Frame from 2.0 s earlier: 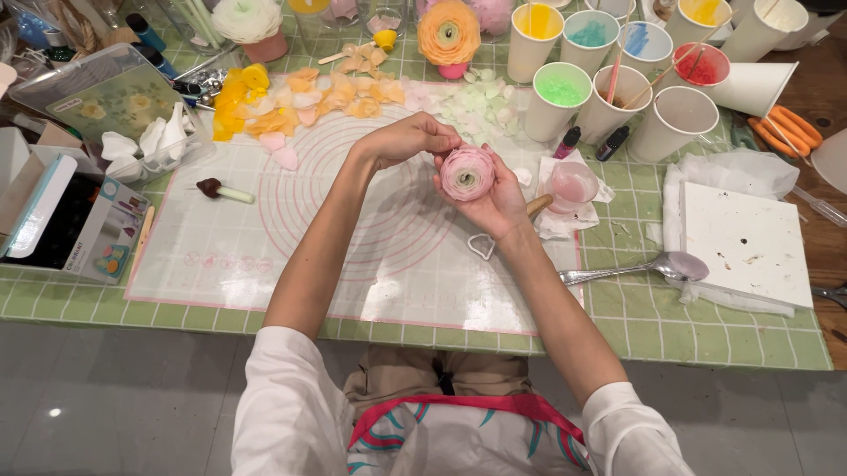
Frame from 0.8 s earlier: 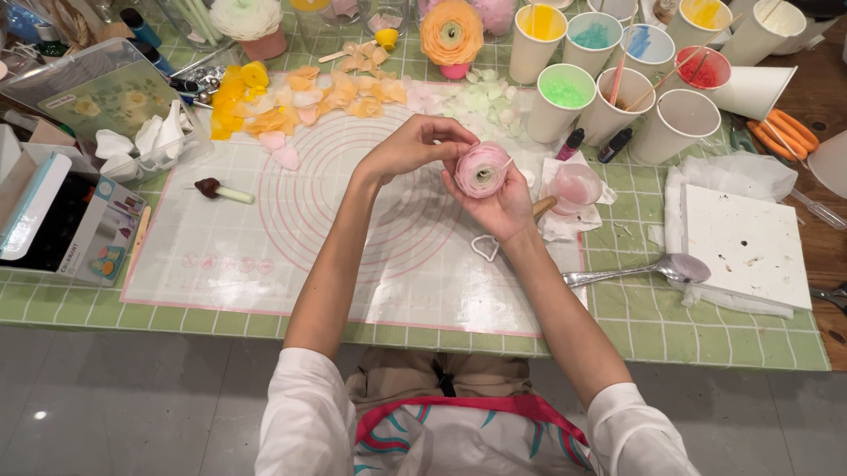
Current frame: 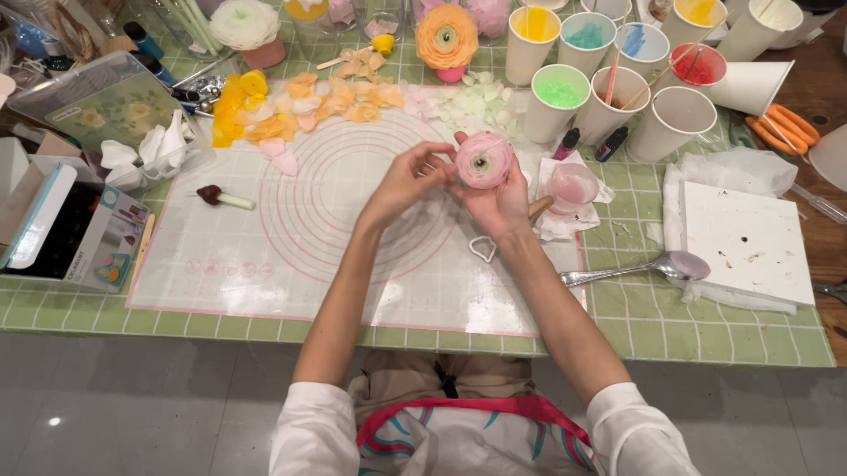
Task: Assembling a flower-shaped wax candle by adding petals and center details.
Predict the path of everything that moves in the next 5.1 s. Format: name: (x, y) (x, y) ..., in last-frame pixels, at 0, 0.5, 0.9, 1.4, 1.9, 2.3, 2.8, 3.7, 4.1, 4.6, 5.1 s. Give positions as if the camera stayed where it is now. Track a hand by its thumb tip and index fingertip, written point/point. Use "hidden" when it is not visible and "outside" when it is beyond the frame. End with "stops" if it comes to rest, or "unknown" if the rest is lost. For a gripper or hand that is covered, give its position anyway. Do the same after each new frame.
pink wax flower candle: (483, 161) (462, 167) (463, 177) (460, 185) (452, 185) (452, 185) (446, 192) (439, 192) (439, 190) (449, 192) (459, 192)
pale pink wax petal: (285, 163) (285, 163) (285, 163) (285, 163) (285, 163) (281, 162) (314, 104) hidden hidden (466, 153) hidden
left hand: (450, 166)/(453, 149) (445, 159)/(453, 148) (443, 151)/(449, 152) (440, 164)/(447, 166) (269, 138)/(269, 135) (284, 169)/(276, 155) (306, 112)/(313, 94) (558, 180)/(565, 179) (552, 174)/(557, 172) (454, 149)/(458, 145) (451, 173)/(465, 169)
right hand: (509, 147)/(480, 131) (493, 147)/(458, 132) (483, 153)/(448, 140) (476, 154)/(440, 148) (470, 158)/(436, 152) (474, 156)/(438, 150) (469, 159)/(431, 152) (462, 163)/(427, 156) (464, 164)/(433, 148) (473, 162)/(452, 154) (470, 163)/(446, 141)

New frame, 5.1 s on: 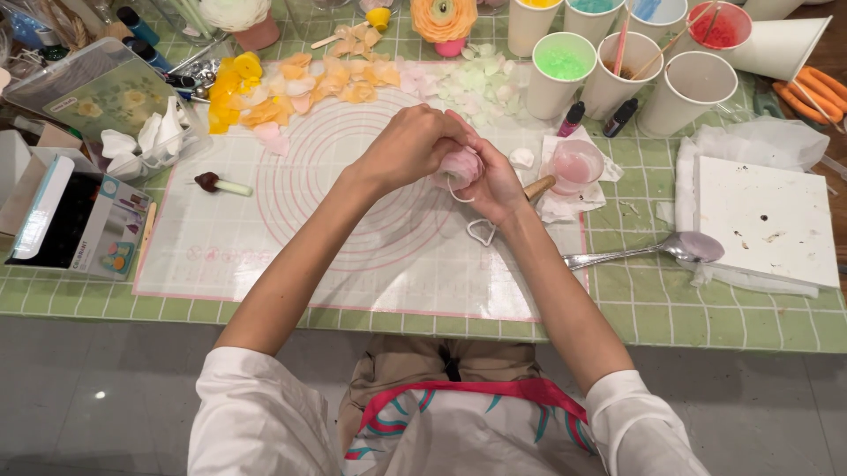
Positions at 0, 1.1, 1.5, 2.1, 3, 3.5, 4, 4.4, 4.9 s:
left hand: (449, 147)/(464, 142) (450, 147)/(460, 144) (439, 119)/(451, 119) (455, 130)/(459, 128) (480, 148)/(485, 116) (458, 103)/(471, 106) (291, 82)/(291, 78) (303, 102)/(293, 102) (292, 95)/(285, 93)
right hand: (471, 136)/(446, 112) (473, 142)/(447, 132) (472, 140)/(457, 103) (477, 137)/(460, 108) (506, 128)/(460, 106) (502, 125)/(453, 110) (490, 131)/(452, 123) (487, 134)/(439, 130) (491, 131)/(443, 128)

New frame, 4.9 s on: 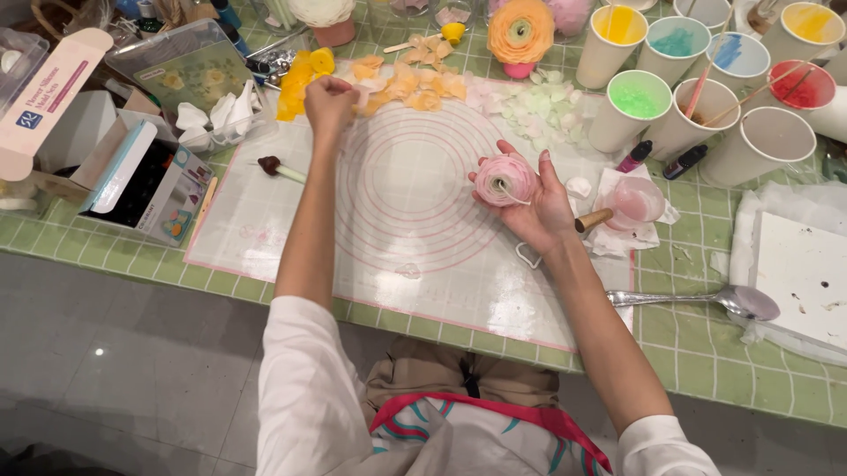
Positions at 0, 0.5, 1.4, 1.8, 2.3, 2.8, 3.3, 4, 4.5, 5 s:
pink wax flower candle: (506, 181) (498, 193) (499, 186) (492, 173) (509, 189) (520, 188) (517, 190) (511, 192) (511, 190) (533, 170)
pale pink wax petal: (357, 95) (591, 130) (629, 170) (645, 186) (525, 144) hidden hidden hidden hidden hidden
left hand: (354, 92)/(348, 90) (579, 134)/(594, 117) (633, 194)/(642, 196) (635, 173)/(646, 174) (518, 138)/(526, 132) (515, 171)/(525, 165) (515, 167)/(530, 165) (509, 170)/(521, 169) (514, 163)/(524, 165) (538, 125)/(548, 131)
right hand: (548, 152)/(499, 142) (541, 155)/(505, 144) (539, 150)/(492, 145) (544, 147)/(494, 142) (550, 149)/(509, 141) (551, 149)/(522, 127) (543, 154)/(522, 126) (531, 163)/(507, 141) (530, 161)/(503, 155) (555, 155)/(528, 137)

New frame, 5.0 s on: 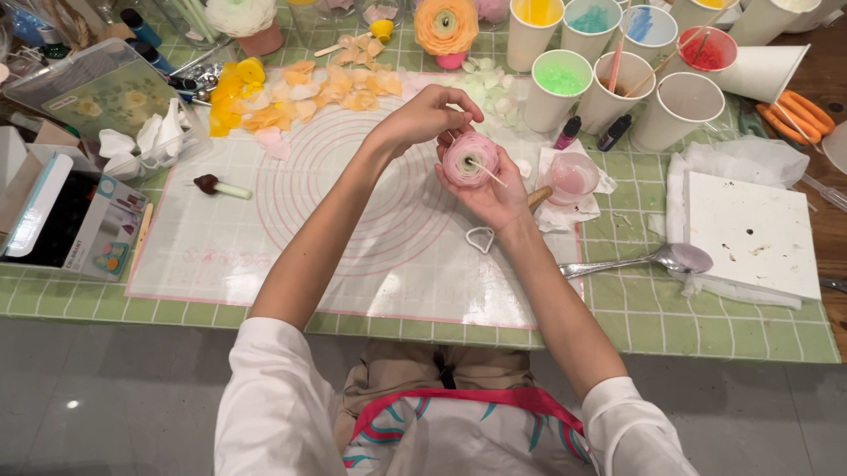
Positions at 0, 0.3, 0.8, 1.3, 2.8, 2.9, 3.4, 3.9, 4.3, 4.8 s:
left hand: (467, 116)/(478, 120) (472, 124)/(480, 127) (481, 138)/(480, 133) (492, 99)/(483, 123) (458, 149)/(464, 144) (457, 149)/(464, 145) (453, 151)/(463, 142) (457, 146)/(464, 142) (448, 145)/(462, 139) (456, 147)/(462, 142)
right hand: (489, 142)/(461, 128) (490, 143)/(460, 132) (492, 145)/(466, 133) (494, 138)/(462, 122) (485, 141)/(442, 139) (485, 141)/(443, 138) (490, 141)/(450, 139) (493, 142)/(454, 140) stops

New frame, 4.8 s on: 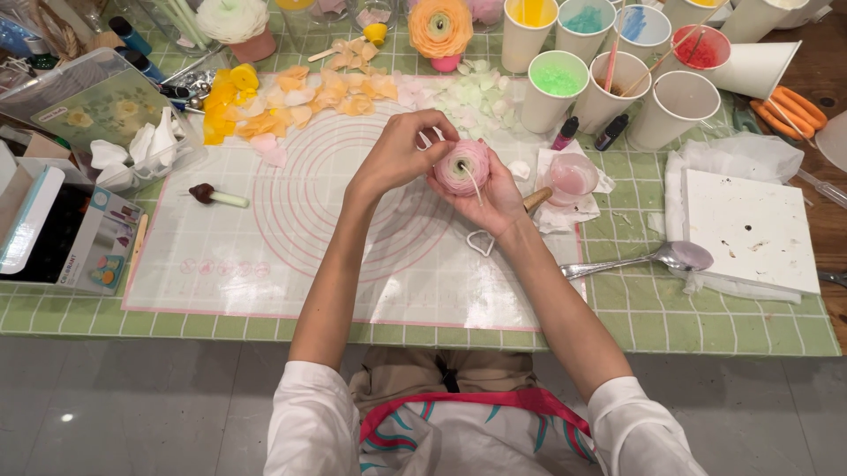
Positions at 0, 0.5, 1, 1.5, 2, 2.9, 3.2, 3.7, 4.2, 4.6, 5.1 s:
pink wax flower candle: (462, 168) (460, 169) (460, 168) (461, 166) (494, 140) (500, 139) stops
left hand: (447, 147)/(452, 142) (459, 143)/(457, 142) (460, 151)/(458, 142) (438, 133)/(444, 128) (455, 147)/(452, 140) (463, 164)/(465, 167) (486, 169)/(479, 155) (483, 165)/(477, 157) (483, 164)/(480, 156) (465, 150)/(461, 151) (480, 164)/(482, 156)
right hand: (484, 141)/(447, 139) (481, 141)/(445, 139) (481, 140)/(443, 136) (484, 138)/(438, 142) (523, 133)/(486, 111) (540, 136)/(497, 110) (543, 135)/(496, 111) (543, 137)/(502, 110) (543, 135)/(497, 111) (550, 135)/(508, 109) (542, 136)/(495, 112)

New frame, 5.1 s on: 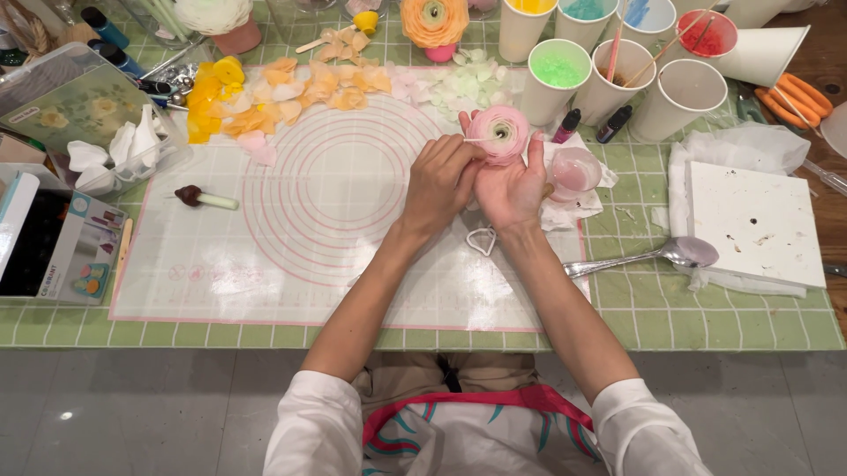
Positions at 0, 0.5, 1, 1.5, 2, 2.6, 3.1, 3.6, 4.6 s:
pink wax flower candle: (499, 134) (494, 135) (504, 133) (496, 137) (492, 130) (490, 130) (457, 165) (451, 180) (453, 186)
left hand: (478, 163)/(480, 155) (472, 163)/(478, 153) (467, 165)/(464, 157) (437, 153)/(437, 146) (495, 182)/(500, 164) (502, 189)/(506, 166) (434, 135)/(442, 118) (438, 162)/(445, 155) (435, 168)/(447, 162)
right hand: (542, 132)/(493, 107) (539, 131)/(486, 109) (549, 129)/(502, 105) (542, 123)/(496, 103) (543, 126)/(496, 98) (545, 125)/(495, 100) (513, 121)/(439, 130) (497, 123)/(424, 149) (494, 125)/(423, 166)

